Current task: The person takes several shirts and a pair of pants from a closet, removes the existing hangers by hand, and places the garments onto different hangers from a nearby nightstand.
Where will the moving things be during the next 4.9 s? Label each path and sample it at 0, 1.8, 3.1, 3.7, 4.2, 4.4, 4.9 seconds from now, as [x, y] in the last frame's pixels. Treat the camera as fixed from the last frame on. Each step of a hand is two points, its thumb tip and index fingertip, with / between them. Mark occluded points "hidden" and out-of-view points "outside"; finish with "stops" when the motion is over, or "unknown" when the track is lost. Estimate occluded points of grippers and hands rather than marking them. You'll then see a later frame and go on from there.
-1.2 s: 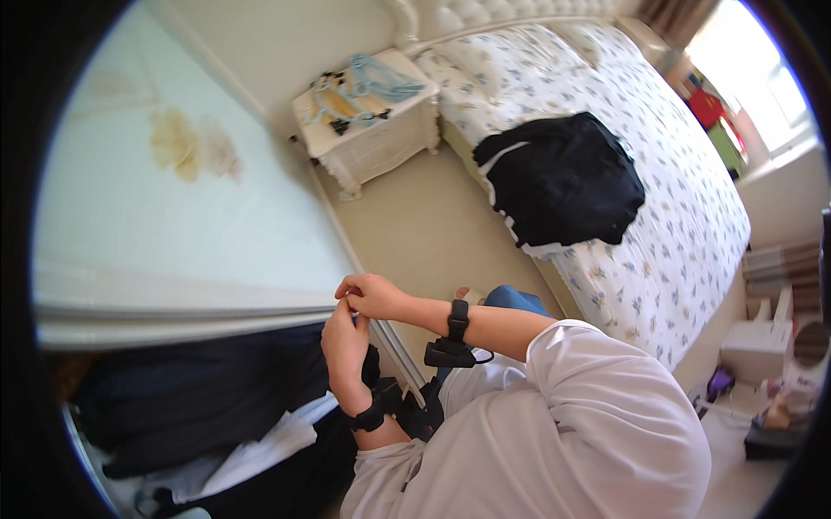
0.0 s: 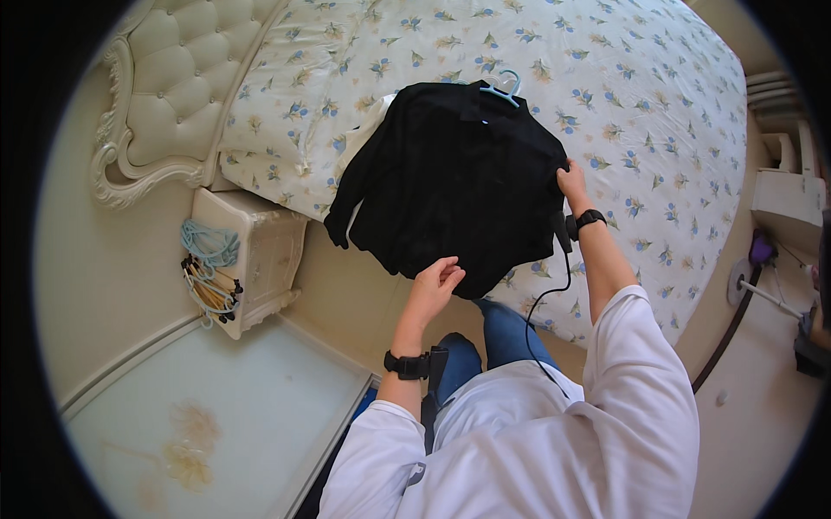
black collared shirt on light blue hanger: [457, 182] outside outside outside outside outside outside
left hand: [460, 272]/[456, 260] [255, 462]/[248, 460] outside outside outside outside outside
right hand: [561, 165]/[569, 155] [275, 385]/[286, 366] outside unknown

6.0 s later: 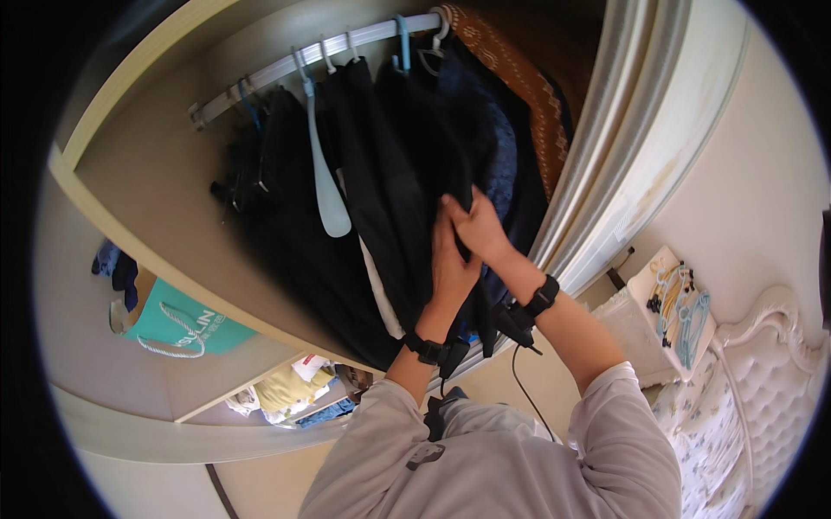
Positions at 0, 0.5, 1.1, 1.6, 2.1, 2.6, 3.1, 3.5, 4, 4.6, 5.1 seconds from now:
black collared shirt on light blue hanger: [439, 175] [402, 194] [422, 197] stops
white shirt on white plastic hanger: hidden [606, 498] [606, 498] [606, 498] [606, 498] [602, 488] [611, 490] [621, 498] [628, 484] [608, 433] [531, 377]
left hand: [474, 244]/[443, 206] [479, 298]/[473, 288] [572, 347]/[580, 350] [617, 485]/[618, 486] [615, 518]/outside unknown
right hand: [445, 205]/[447, 192] [480, 301]/[482, 285] [578, 349]/[575, 338] [616, 481]/[619, 474] outside outside outside outside outside [674, 495]/[678, 485] [627, 458]/[632, 449]

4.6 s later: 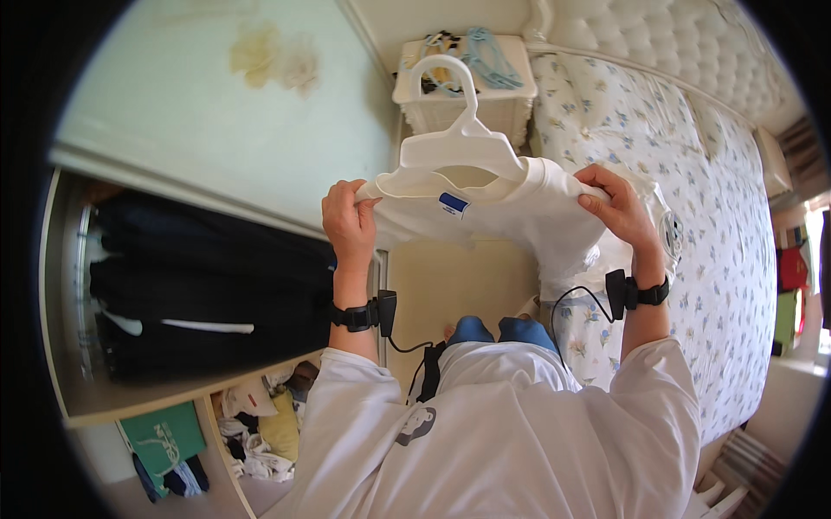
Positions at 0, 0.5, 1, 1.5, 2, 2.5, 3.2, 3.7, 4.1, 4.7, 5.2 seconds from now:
white shirt on white plastic hanger: [487, 214] [333, 263] [318, 275] [285, 268] [251, 249] [191, 284] [171, 288] [183, 280] [169, 285] [165, 284] [158, 289]
black garments on white hangers: [201, 296] [201, 296] [201, 296] [137, 257] [139, 234] [116, 247] [121, 240] stops
left hand: [376, 189]/[366, 187] [245, 270]/[237, 269] [218, 279]/[208, 274] [135, 262]/[118, 285] [146, 197]/[128, 198] [128, 251]/[118, 249] [136, 272]/[157, 248] [158, 276]/[155, 284] [153, 277]/[150, 278] [140, 251]/[133, 258] [151, 266]/[144, 271]
right hand: [579, 198]/[576, 184] [423, 228]/[429, 215] [346, 245]/[335, 233] [303, 240]/[296, 232] [242, 212]/[236, 206] [160, 258]/[163, 254] [130, 255]/[145, 228] [134, 272]/[136, 272] [127, 270]/[130, 270] [142, 260]/[141, 259] [126, 260]/[130, 257]

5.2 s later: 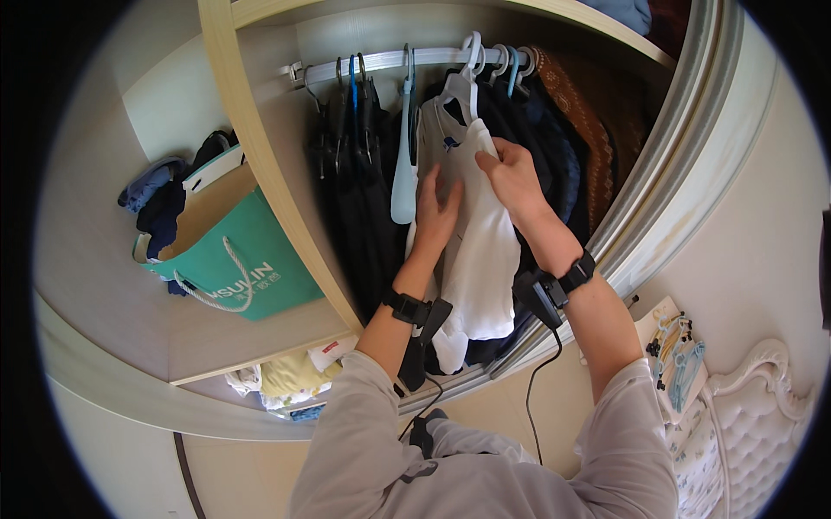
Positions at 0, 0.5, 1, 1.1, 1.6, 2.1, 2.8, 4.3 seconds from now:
white shirt on white plastic hanger: [474, 234] [469, 226] [481, 207] [481, 210] [486, 212] [516, 293] stops
folded white pants: [437, 269] [437, 269] [437, 269] [437, 269] [437, 269] [437, 269] [437, 269] [585, 415]
thin blue wire hanger: hidden hidden [395, 95] [395, 95] [395, 95] [395, 95] [395, 95] [651, 432]
left hand: [460, 184]/[438, 166] [483, 211]/[468, 180] [505, 251]/[492, 207] [503, 257]/[493, 212] [499, 284]/[494, 243] [455, 254]/[443, 226] [467, 261]/[468, 232] [581, 356]/[600, 354]
right hand: [479, 154]/[474, 154] [479, 165]/[478, 157] [496, 216]/[498, 219] [497, 223]/[500, 225] [496, 270]/[507, 258] [465, 221]/[461, 190] [475, 151]/[467, 147] [623, 438]/[623, 445]

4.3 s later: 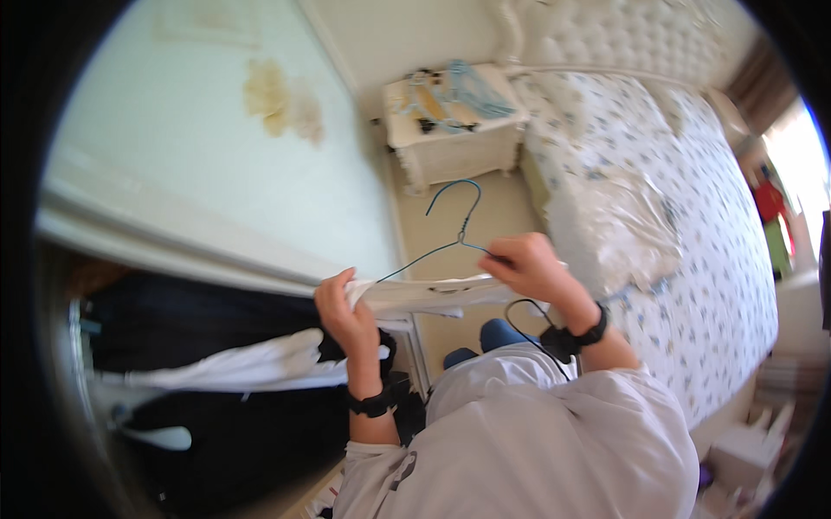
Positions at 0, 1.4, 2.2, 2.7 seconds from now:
folded white pants: [422, 296] [513, 290] [546, 240] [566, 202]
thin blue wire hanger: [460, 244] [640, 244] [659, 221] [602, 156]
left hand: [341, 302]/[341, 279] [483, 258]/[487, 259] [546, 203]/[548, 204] [540, 170]/[541, 172]
right hand: [463, 263]/[476, 262] [669, 294]/[651, 281] [657, 243]/[651, 238] [604, 186]/[595, 179]

